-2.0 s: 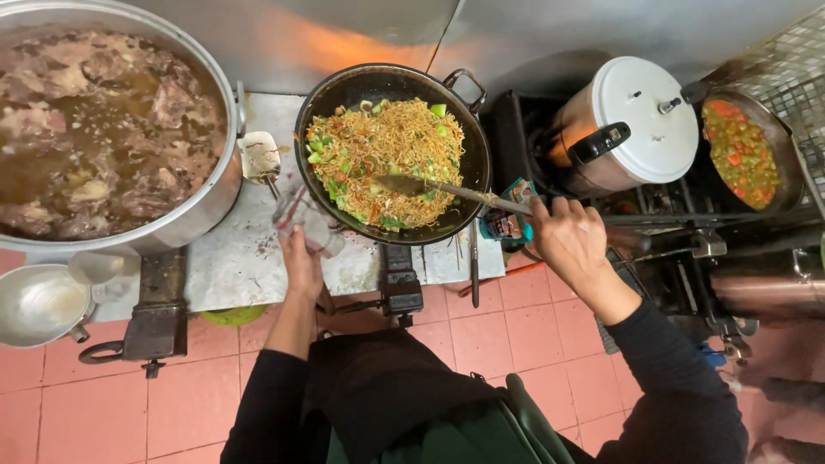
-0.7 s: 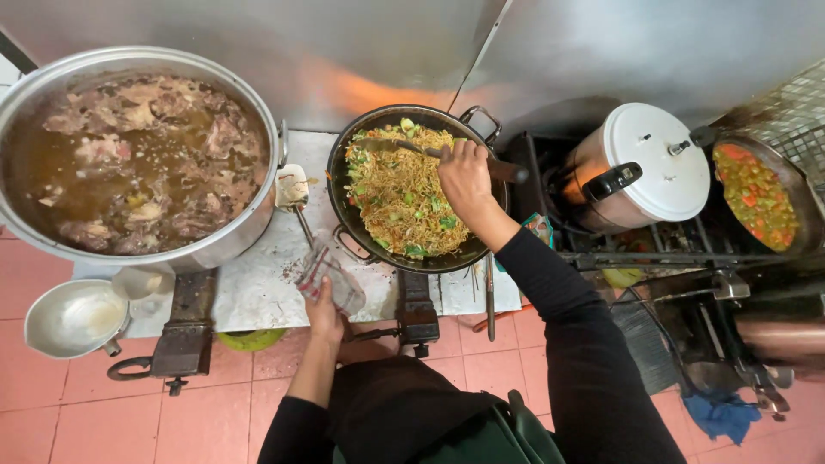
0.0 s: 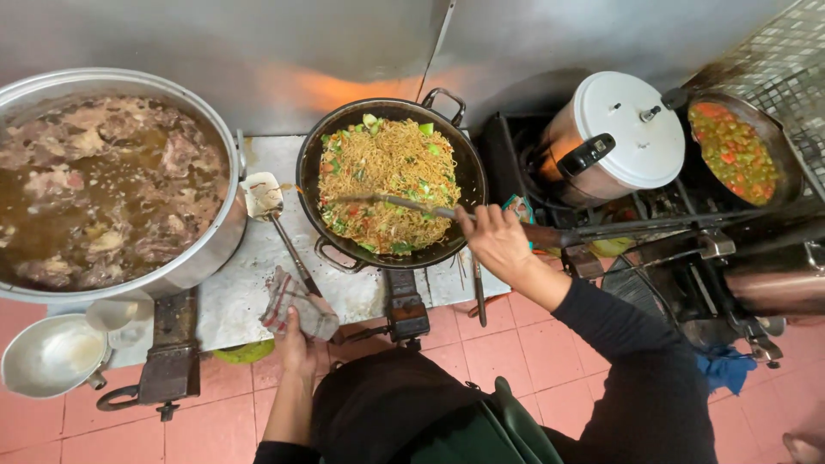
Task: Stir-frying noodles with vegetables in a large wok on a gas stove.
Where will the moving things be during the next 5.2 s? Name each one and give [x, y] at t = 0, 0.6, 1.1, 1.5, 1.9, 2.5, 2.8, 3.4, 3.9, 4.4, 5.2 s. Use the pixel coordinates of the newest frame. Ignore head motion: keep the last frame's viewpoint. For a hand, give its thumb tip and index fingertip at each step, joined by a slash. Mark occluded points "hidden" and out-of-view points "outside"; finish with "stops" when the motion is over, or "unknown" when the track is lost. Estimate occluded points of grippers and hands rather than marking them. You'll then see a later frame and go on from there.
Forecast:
long metal spatula with dark handle: [432, 210] [413, 148] [462, 222] [439, 178] [447, 156] [461, 182] [476, 153] [439, 226] [442, 243] [460, 232] [465, 197]
grey and red checked cloth: [298, 307] [308, 325] [318, 302] [315, 314] [307, 321] [313, 301] [300, 283] [304, 286] [308, 289] [301, 329] [297, 340]
fried noodles with vegetables: [387, 184] [374, 198] [387, 189] [389, 186] [373, 186] [370, 183] [357, 183] [361, 192] [372, 195] [371, 193] [391, 191]
left hand: [291, 300]/[285, 306] [299, 326]/[303, 320] [307, 295]/[308, 303] [304, 309]/[305, 315] [297, 324]/[301, 317] [300, 284]/[297, 308] [293, 275]/[294, 299] [306, 276]/[306, 296] [306, 285]/[305, 297] [294, 315]/[297, 321] [291, 337]/[292, 334]
right hand: [473, 219]/[463, 206] [439, 158]/[440, 146] [522, 247]/[515, 230] [476, 196]/[471, 179] [481, 193]/[484, 175] [503, 212]/[499, 194] [486, 152]/[493, 156] [444, 228]/[456, 234] [447, 247]/[446, 246] [475, 246]/[473, 245] [506, 227]/[494, 204]

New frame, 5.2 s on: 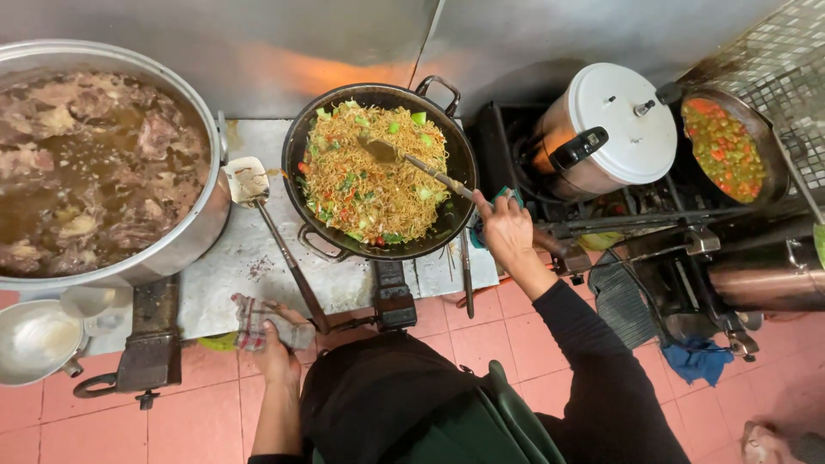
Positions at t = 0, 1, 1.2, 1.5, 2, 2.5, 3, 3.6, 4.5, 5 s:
long metal spatula with dark handle: [449, 182] [446, 178] [466, 156] [451, 179] [433, 214] [438, 188] [444, 144] [400, 225] [443, 219] [452, 197]
grey and red checked cloth: [271, 324] [273, 310] [271, 285] [269, 284] [268, 276] [262, 297] [262, 270] [264, 279] [262, 301] [268, 316]
fried noodles with vegetables: [374, 173] [353, 184] [340, 187] [347, 194] [347, 189] [350, 181] [336, 177] [340, 187] [358, 175] [363, 170]
left hand: [264, 320]/[265, 317] [271, 311]/[283, 304] [273, 281]/[267, 291] [272, 283]/[263, 291] [274, 278]/[262, 282] [267, 283]/[257, 300] [267, 268]/[261, 281] [269, 279]/[264, 282] [256, 283]/[269, 292] [262, 308]/[269, 315]
right hand: [488, 214]/[478, 190] [484, 203]/[480, 178] [488, 162]/[488, 165] [467, 182]/[470, 187] [437, 220]/[436, 218] [459, 203]/[456, 190] [462, 149]/[460, 147] [391, 223]/[398, 226] [455, 233]/[454, 231] [482, 212]/[471, 194]

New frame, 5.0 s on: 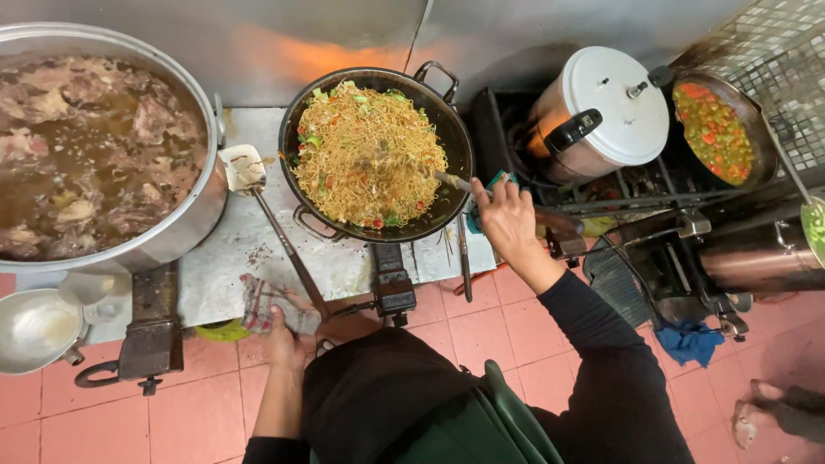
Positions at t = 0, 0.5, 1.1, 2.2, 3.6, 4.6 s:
long metal spatula with dark handle: [456, 182] [489, 177] [444, 171] [476, 152] [452, 221] [478, 139]
grey and red checked cloth: [276, 307] [296, 329] [323, 328] [346, 310] [327, 250] [313, 309]
fried noodles with vegetables: [367, 156] [394, 160] [394, 151] [394, 153] [405, 155] [385, 154]
left hand: [270, 298]/[277, 306] [294, 328]/[292, 322] [320, 329]/[319, 324] [341, 302]/[338, 312] [332, 237]/[323, 256] [309, 297]/[306, 300]
right hand: [487, 196]/[475, 178] [526, 207]/[518, 176] [487, 187]/[477, 170] [501, 174]/[497, 157] [454, 227]/[457, 228] [501, 159]/[505, 155]

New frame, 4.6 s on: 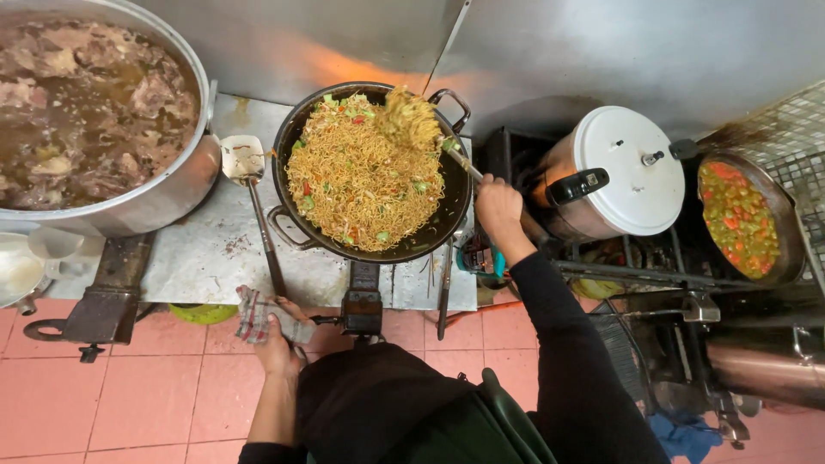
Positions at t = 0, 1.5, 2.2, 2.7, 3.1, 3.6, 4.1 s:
long metal spatula with dark handle: [464, 164] [428, 204] [440, 173] [411, 190] [398, 167] [393, 240] [456, 216]
grey and red checked cloth: [272, 318] [295, 332] [256, 405] [239, 445] outside [266, 412] [263, 400]
fried noodles with vegetables: [365, 170] [356, 162] [358, 170] [342, 182] [333, 193] [355, 193] [329, 217]
left hand: [268, 306]/[268, 308] [290, 332]/[290, 326] [253, 403]/[253, 395] [234, 444]/[234, 436] [242, 463]/[242, 455] [263, 410]/[262, 400] [258, 392]/[259, 398]
right hand: [485, 187]/[490, 183] [468, 226]/[463, 205] [464, 196]/[465, 178] [441, 218]/[434, 198] [425, 221]/[421, 208] [438, 273]/[439, 272] [480, 213]/[488, 206]

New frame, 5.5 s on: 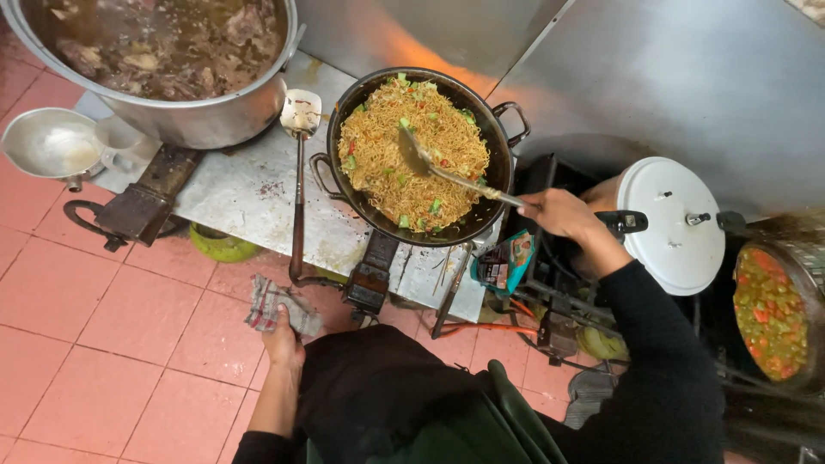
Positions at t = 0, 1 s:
long metal spatula with dark handle: [480, 188] [466, 206]
grey and red checked cloth: [281, 308] [308, 306]
fried noodles with vegetables: [412, 153] [442, 164]
left hand: [280, 298]/[273, 309] [307, 305]/[309, 301]
right hand: [520, 211]/[516, 204] [470, 247]/[464, 237]

